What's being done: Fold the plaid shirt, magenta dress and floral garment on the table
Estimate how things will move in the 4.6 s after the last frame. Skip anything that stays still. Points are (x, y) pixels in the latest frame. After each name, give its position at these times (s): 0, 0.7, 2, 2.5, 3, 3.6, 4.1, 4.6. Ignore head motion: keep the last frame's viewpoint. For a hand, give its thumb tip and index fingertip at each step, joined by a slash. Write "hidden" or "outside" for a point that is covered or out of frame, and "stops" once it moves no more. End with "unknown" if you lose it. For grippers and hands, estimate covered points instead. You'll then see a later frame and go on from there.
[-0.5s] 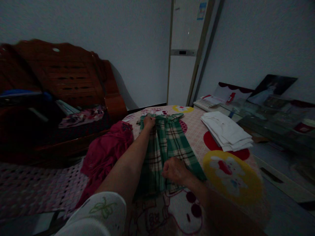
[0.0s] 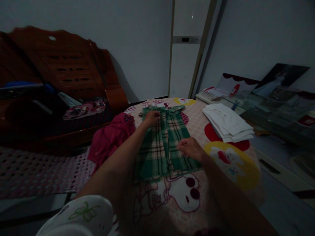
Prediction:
left hand: (159, 119)/(161, 117) (168, 158)/(174, 159) (178, 173)/(177, 168) (176, 164)/(181, 149) (165, 179)/(164, 169) (159, 175)/(167, 170) (157, 173)/(158, 168) (156, 174)/(159, 169)
right hand: (178, 148)/(179, 151) (201, 156)/(196, 154) (202, 167)/(199, 167) (195, 159)/(193, 160) (191, 175)/(186, 167) (193, 167)/(184, 165) (194, 166)/(188, 165) (198, 163)/(189, 162)

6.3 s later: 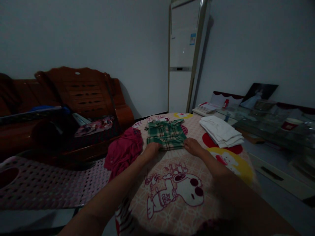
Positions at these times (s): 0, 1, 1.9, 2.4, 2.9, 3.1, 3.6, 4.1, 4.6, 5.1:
green plaid shirt: (166, 134) (172, 141) (175, 159) stops
left hand: (158, 150)/(162, 151) (158, 161)/(167, 166) (150, 126)/(150, 126) (156, 126)/(156, 127) (156, 125)/(159, 124) (158, 125)/(159, 125) (156, 126)/(158, 124) (156, 127)/(158, 126) (155, 124)/(156, 123) (155, 126)/(155, 126)
right hand: (187, 146)/(185, 147) (198, 154)/(202, 155) (191, 131)/(190, 134) (185, 124)/(184, 127) (183, 125)/(182, 124) (181, 123)/(181, 124) (180, 125)/(178, 123) (180, 126)/(179, 128) (179, 126)/(179, 122) (180, 126)/(180, 128)

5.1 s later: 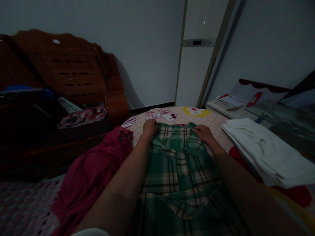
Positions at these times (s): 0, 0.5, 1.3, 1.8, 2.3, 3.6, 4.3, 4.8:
left hand: (156, 126)/(157, 125) (155, 127)/(156, 126) (154, 127)/(157, 125) (155, 127)/(158, 122) (148, 125)/(149, 125) (160, 125)/(162, 121) (151, 125)/(156, 123) (154, 124)/(156, 123)
right hand: (193, 130)/(192, 131) (193, 130)/(192, 131) (193, 131)/(191, 130) (195, 130)/(193, 127) (200, 142)/(199, 143) (180, 153)/(172, 152) (176, 145)/(173, 145) (177, 138)/(174, 134)

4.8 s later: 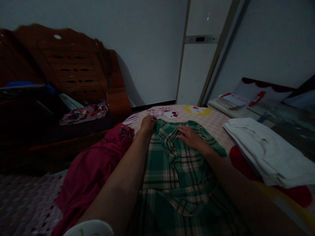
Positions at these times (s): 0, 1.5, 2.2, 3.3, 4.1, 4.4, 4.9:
left hand: (155, 122)/(157, 121) (157, 121)/(156, 116) (151, 120)/(154, 116) (149, 122)/(152, 120) (178, 134)/(181, 133) (178, 133)/(181, 133) (183, 127)/(181, 129)
right hand: (178, 136)/(175, 132) (182, 135)/(179, 135) (181, 135)/(177, 129) (180, 137)/(178, 132) (205, 139)/(208, 136) (211, 141)/(215, 140) (200, 122)/(200, 122)

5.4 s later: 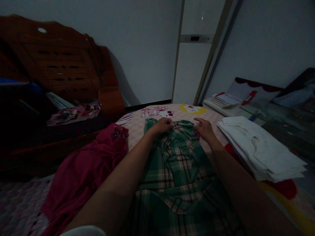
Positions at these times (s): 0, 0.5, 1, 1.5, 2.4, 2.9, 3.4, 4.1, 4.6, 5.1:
left hand: (171, 127)/(172, 129) (167, 127)/(167, 129) (169, 129)/(168, 129) (170, 126)/(172, 123) (167, 125)/(170, 123) (167, 126)/(169, 124) (167, 127)/(169, 125) (170, 125)/(173, 122) (159, 123)/(161, 118) (154, 123)/(153, 118)
right hand: (196, 127)/(193, 120) (193, 128)/(188, 127) (193, 126)/(187, 122) (196, 125)/(193, 121) (190, 128)/(188, 121) (183, 133)/(184, 135) (183, 144)/(183, 147) (189, 127)/(187, 123) (187, 130)/(186, 125) (192, 128)/(188, 126)

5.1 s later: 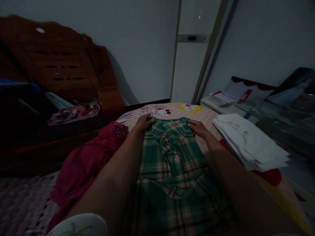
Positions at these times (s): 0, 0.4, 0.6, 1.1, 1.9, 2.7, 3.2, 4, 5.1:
green plaid shirt: (172, 169) (173, 172) (173, 169) (174, 167) (174, 164) (175, 169) (174, 153) (170, 142) (171, 141)
left hand: (153, 121)/(152, 116) (162, 143)/(165, 142) (161, 174)/(163, 169) (159, 183)/(156, 177) (159, 179)/(157, 173) (158, 177)/(157, 176) (154, 130)/(157, 127) (163, 133)/(165, 127) (144, 146)/(140, 147)
right hand: (188, 125)/(186, 124) (201, 152)/(196, 146) (208, 169)/(202, 163) (204, 174)/(203, 172) (204, 167)/(201, 163) (211, 170)/(209, 170) (198, 131)/(195, 130) (177, 133)/(176, 130) (202, 154)/(207, 160)

